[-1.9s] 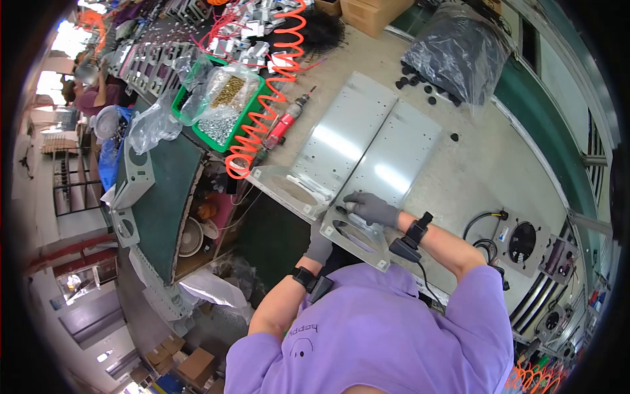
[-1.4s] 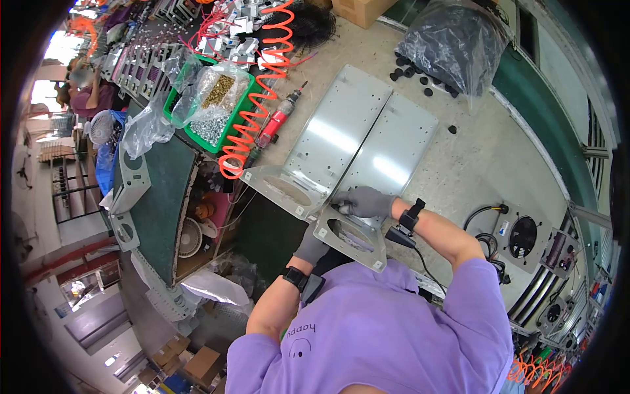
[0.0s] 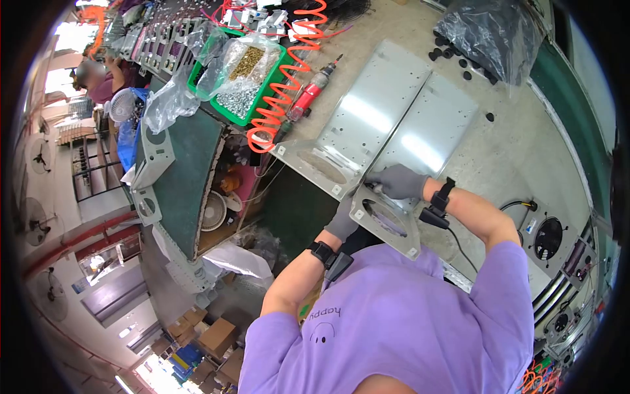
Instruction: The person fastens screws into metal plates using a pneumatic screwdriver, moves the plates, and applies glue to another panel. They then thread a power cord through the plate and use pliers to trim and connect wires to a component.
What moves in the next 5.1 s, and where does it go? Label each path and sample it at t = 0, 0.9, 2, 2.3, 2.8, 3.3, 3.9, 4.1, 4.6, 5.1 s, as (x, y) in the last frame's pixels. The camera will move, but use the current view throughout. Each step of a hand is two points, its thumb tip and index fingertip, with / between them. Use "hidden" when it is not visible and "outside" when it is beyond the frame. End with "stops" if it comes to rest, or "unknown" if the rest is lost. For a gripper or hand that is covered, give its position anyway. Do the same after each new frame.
bent metal plate with round cutout: (419, 154) (435, 129) (421, 143) stops
left hand: (366, 201)/(370, 194) (464, 217)/(469, 191) (257, 182)/(265, 168) (308, 170)/(306, 160) (315, 157)/(319, 156) stops
right hand: (379, 190)/(364, 178) (391, 181)/(386, 173) (360, 135)/(352, 132) (335, 147)/(332, 141) (333, 145)/(327, 142) (327, 147)/(320, 143) (319, 142)/(320, 140) (318, 144)/(325, 145) (318, 140)/(325, 142) (325, 136)/(324, 134)

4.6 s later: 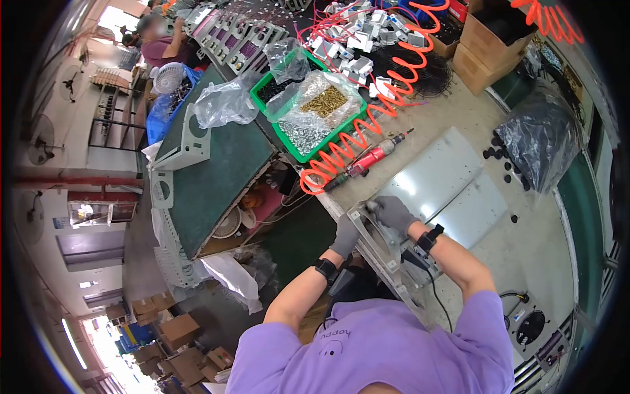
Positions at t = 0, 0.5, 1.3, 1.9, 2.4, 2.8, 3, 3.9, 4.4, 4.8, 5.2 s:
small white glue bottle: hidden hidden hidden hidden hidden (414, 390) (414, 390) (463, 339) (430, 273) (418, 266) (425, 263)
left hand: (364, 214)/(366, 213) (363, 215)/(367, 213) (364, 217)/(369, 219) (365, 213)/(371, 214) (362, 209)/(363, 214) (359, 211)/(362, 216) (340, 213)/(348, 208) (325, 230)/(327, 234) (275, 261)/(279, 261) (283, 267)/(286, 267) (287, 262)/(291, 262)
right hand: (371, 203)/(374, 205) (379, 203)/(376, 198) (380, 214)/(369, 202) (390, 213)/(381, 202) (476, 360)/(480, 349) (393, 387)/(394, 389) (408, 384)/(404, 393) (454, 342)/(467, 335) (432, 277)/(431, 265) (424, 270)/(420, 260) (430, 268)/(425, 258)

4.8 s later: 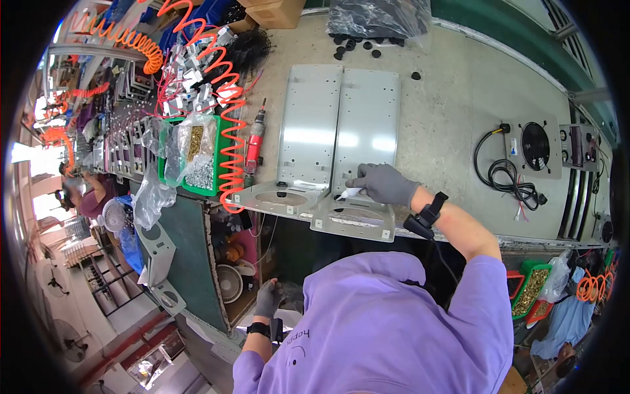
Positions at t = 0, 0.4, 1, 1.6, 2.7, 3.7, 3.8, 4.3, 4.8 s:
small white glue bottle: (351, 192) (355, 185) (339, 168) (291, 176) (436, 180) (286, 175) stops
left hand: (272, 282)/(275, 280) (271, 276)/(276, 274) (273, 279)/(276, 277) (273, 287)/(278, 285) (303, 210)/(299, 192) (281, 274)/(282, 270) (280, 272)/(281, 267) (279, 266)/(280, 261) (264, 251)/(266, 246)
right hand: (362, 191)/(351, 186) (366, 184)/(353, 181) (352, 168)/(334, 161) (302, 175)/(289, 171) (438, 191)/(437, 175) (298, 173)/(291, 169) stops

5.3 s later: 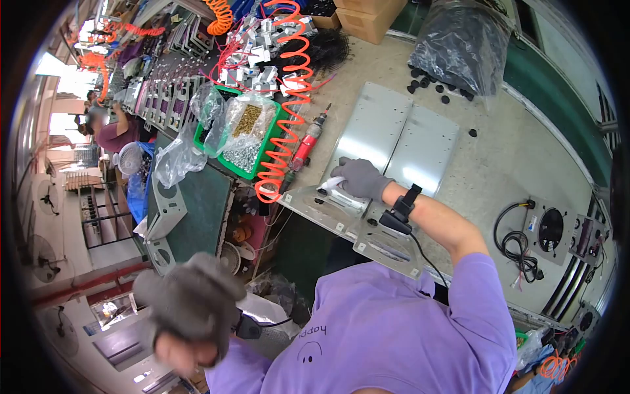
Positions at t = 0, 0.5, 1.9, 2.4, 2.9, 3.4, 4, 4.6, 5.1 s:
small white glue bottle: (333, 183) (455, 218) (463, 342) stops
black power cord with plug: hidden hidden hidden hidden outside (439, 375) outside (557, 351) (379, 65)
right hand: (343, 184)/(336, 178) (457, 228)/(460, 216) (417, 369)/(421, 374) (443, 375)/(442, 386) outside outside outside outside outside

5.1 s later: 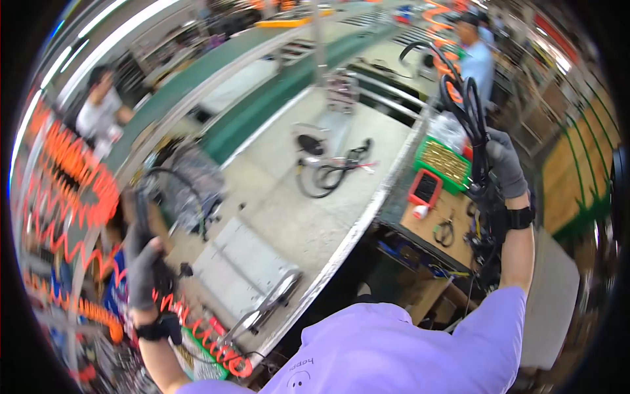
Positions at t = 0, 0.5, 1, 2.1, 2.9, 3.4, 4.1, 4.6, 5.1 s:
black power cord with plug: (150, 251) (222, 290) stops
black power cord with plug: (474, 133) (188, 267) (172, 256) (265, 234) (271, 241) (265, 245) (257, 253) (258, 258) (247, 259)
left hand: (157, 242)/(152, 217) (175, 272)/(193, 273) (233, 329)/(228, 311) (311, 305)/(311, 297) (295, 309)/(299, 307) (292, 303)/(295, 304) (288, 308)/(290, 308) (303, 312)/(301, 311) (295, 304)/(297, 300)
right hand: (486, 144)/(472, 132) (252, 230)/(235, 223) (264, 186)/(251, 182) (317, 302)/(313, 300) (307, 310)/(312, 317) (307, 309)/(308, 315) (295, 306)/(297, 309) (288, 300)/(289, 301) (303, 252)/(303, 255)

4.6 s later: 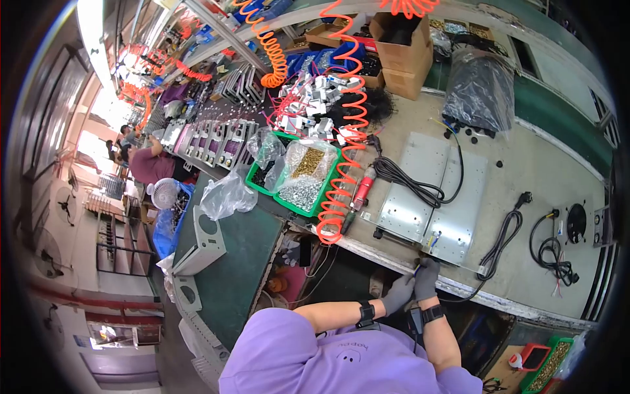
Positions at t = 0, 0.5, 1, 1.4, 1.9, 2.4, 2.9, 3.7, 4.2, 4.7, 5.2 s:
bent metal plate with round cutout: (458, 212) (458, 212) (458, 212) (458, 212) (458, 212) (458, 212) (480, 199) stops
bent metal plate with round cutout: (411, 195) (411, 195) (411, 195) (411, 195) (411, 195) (411, 195) (432, 194) stops
black power cord with plug: (409, 183) (409, 183) (409, 183) (409, 183) (409, 183) (409, 183) (409, 183) (352, 180) (378, 186) (387, 188) (377, 186)
black power cord with plug: (500, 246) (496, 233) (501, 222) (507, 223) (509, 226) (501, 196) stops
left hand: (414, 279)/(414, 274) (424, 269)/(427, 268) (423, 263)/(422, 265) (430, 282)/(428, 283) (439, 273)/(443, 278) (377, 253)/(369, 243) (399, 228)/(409, 218) (351, 158)/(367, 161) (388, 271)/(402, 271) (406, 262)/(406, 265) (409, 263)/(410, 268)
right hand: (425, 259)/(423, 260) (488, 267)/(483, 266) (441, 232)/(443, 240) (440, 237)/(434, 233) (475, 196)/(470, 194) (505, 185)/(503, 171) (521, 252)/(516, 241) (415, 214)/(434, 196) (386, 265)/(379, 266) (391, 268)/(396, 260) (403, 274)/(402, 270)

